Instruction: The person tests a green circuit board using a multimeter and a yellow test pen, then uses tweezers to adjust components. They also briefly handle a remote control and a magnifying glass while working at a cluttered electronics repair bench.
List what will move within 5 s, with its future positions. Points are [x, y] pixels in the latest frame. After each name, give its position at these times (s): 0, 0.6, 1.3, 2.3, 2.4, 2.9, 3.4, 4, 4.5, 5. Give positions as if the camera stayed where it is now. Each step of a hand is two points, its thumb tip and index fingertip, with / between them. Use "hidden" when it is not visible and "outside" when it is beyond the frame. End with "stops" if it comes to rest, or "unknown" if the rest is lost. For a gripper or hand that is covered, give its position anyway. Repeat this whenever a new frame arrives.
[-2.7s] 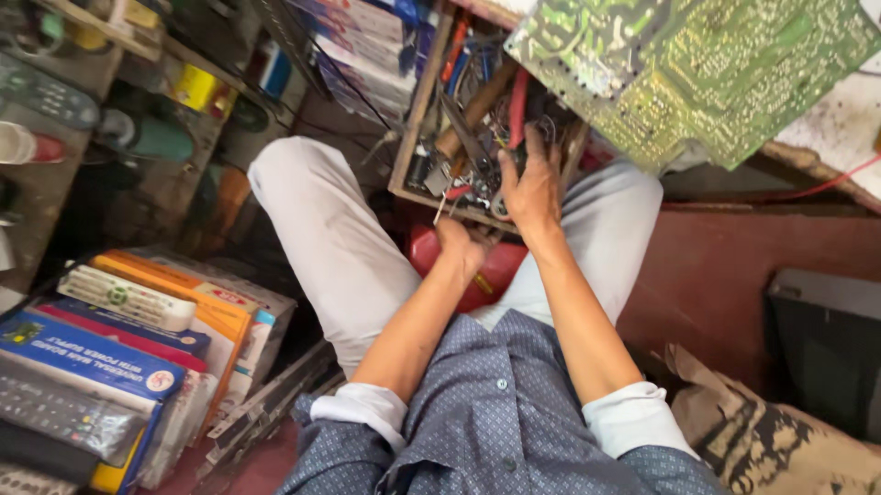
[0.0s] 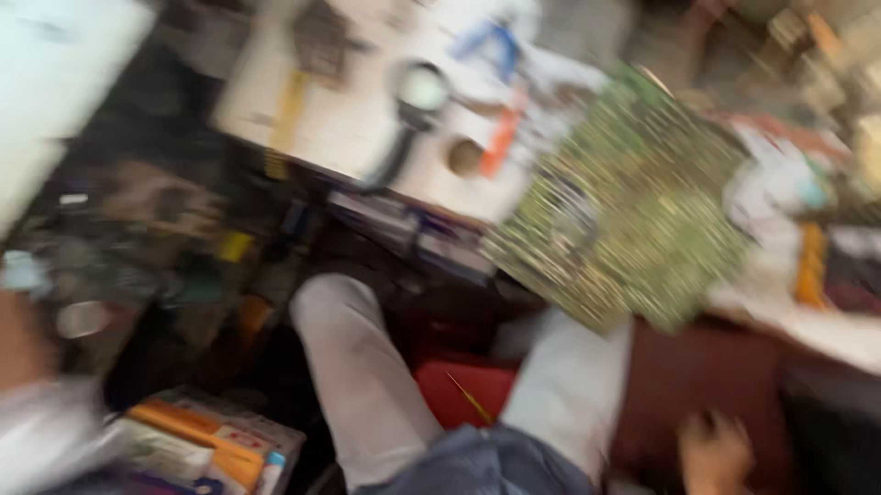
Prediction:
metal tweezers: hidden [611, 421] [705, 313] [710, 259] [710, 258] [709, 257] [708, 257] [714, 256] [713, 256] [703, 257]
left hand: [71, 39]/[75, 2] [572, 419]/[582, 403] [570, 339]/[572, 329] [586, 328]/[587, 331] stops
right hand: [692, 401]/[702, 392] [597, 426]/[599, 400] [702, 322]/[702, 303] [690, 256]/[697, 239] [689, 255]/[697, 238] [688, 253]/[696, 237] [689, 253]/[697, 237] [692, 250]/[700, 234] [691, 250]/[702, 234] [685, 249]/[695, 238]

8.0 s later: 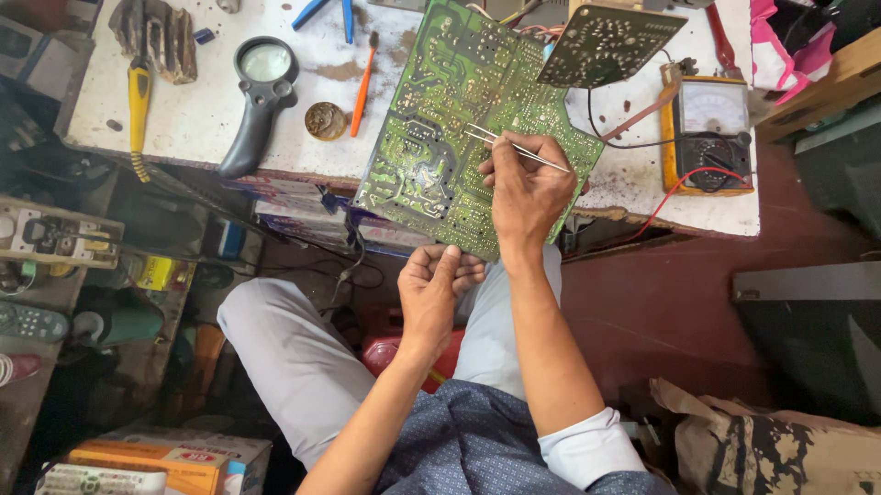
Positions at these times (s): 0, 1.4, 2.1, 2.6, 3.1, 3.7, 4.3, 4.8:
green circuit board: [472, 129] [472, 130] [472, 129] [474, 135] [469, 147] [474, 149] [474, 147] [473, 129]
metal tweezers: [518, 148] [521, 146] [522, 140] [549, 141] [575, 144] [579, 146] [567, 152] [523, 157]
left hand: [452, 249]/[457, 252] [455, 248]/[458, 255] [454, 249]/[457, 255] [464, 251]/[468, 257] [485, 250]/[487, 255] [498, 254]/[502, 259] [489, 272]/[491, 271] [437, 266]/[444, 256]
right hand: [502, 138]/[503, 136] [501, 137]/[504, 135] [503, 130]/[505, 133] [528, 131]/[526, 137] [562, 131]/[559, 133] [568, 137]/[565, 137] [556, 145]/[554, 146] [505, 151]/[505, 156]

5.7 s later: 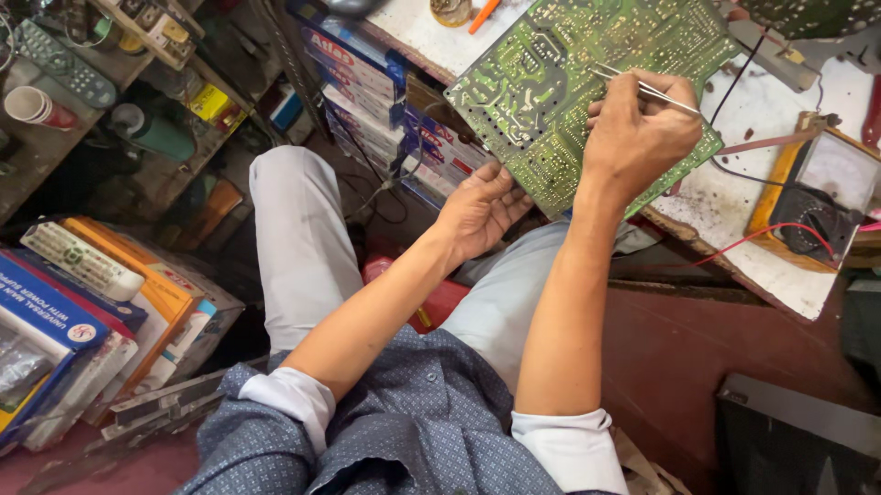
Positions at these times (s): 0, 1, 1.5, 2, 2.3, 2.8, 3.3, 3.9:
black remote control with green buttons: hidden hidden hidden outside [297, 172] [425, 237] [448, 245] [438, 255]

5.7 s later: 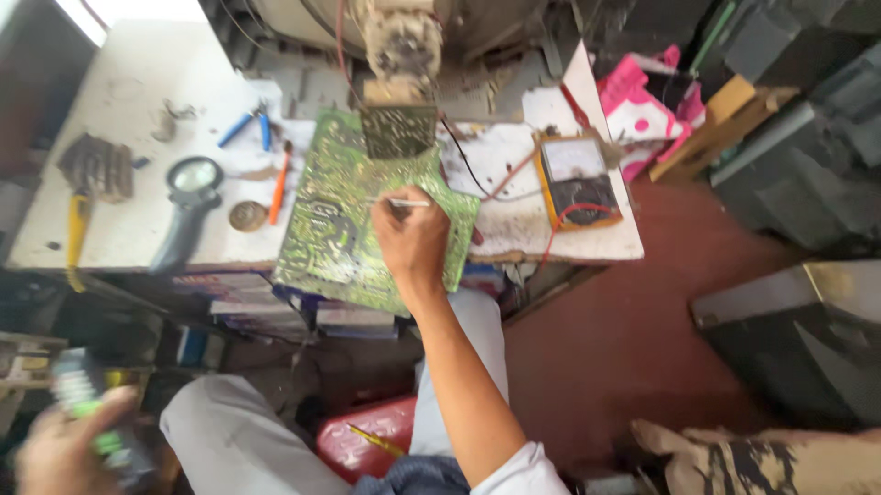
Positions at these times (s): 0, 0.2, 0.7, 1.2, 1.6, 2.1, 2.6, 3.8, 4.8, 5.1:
metal tweezers: [402, 202] [395, 204] [391, 203] [386, 202] [388, 202] [390, 200] [389, 200] [409, 219] [458, 313] [474, 314]
right hand: [380, 201]/[383, 202] [377, 203]/[377, 206] [370, 203]/[369, 206] [367, 202]/[366, 205] [367, 202]/[366, 204] [369, 199]/[369, 201] [368, 197]/[370, 200] [398, 217]/[401, 214] [442, 303]/[427, 317] [460, 304]/[448, 316]

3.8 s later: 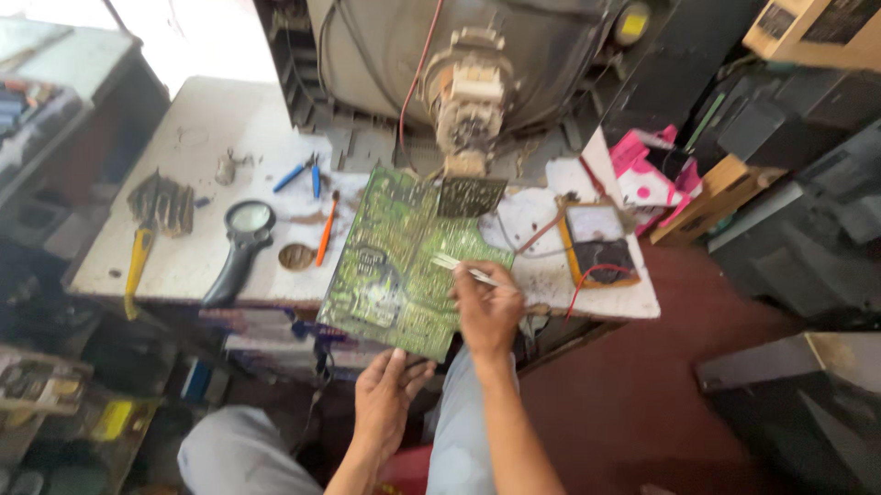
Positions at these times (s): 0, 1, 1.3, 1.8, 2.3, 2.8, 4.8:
green circuit board: [410, 261] [408, 256] [408, 256] [403, 253] [400, 252] [401, 279] [401, 254]
metal tweezers: [468, 271] [507, 360] [513, 362] [496, 344] [497, 331] [501, 340] [499, 320]
left hand: [398, 354]/[413, 351] [308, 286]/[311, 277] [325, 170]/[325, 168] [365, 154]/[366, 155] [356, 170]/[352, 167] [331, 213]/[326, 209] unknown
right hand: [459, 268]/[461, 266] [493, 349]/[476, 361] [500, 351]/[487, 362] [481, 340]/[476, 344] [476, 328]/[478, 324] [480, 341]/[481, 332] [473, 321]/[476, 316]

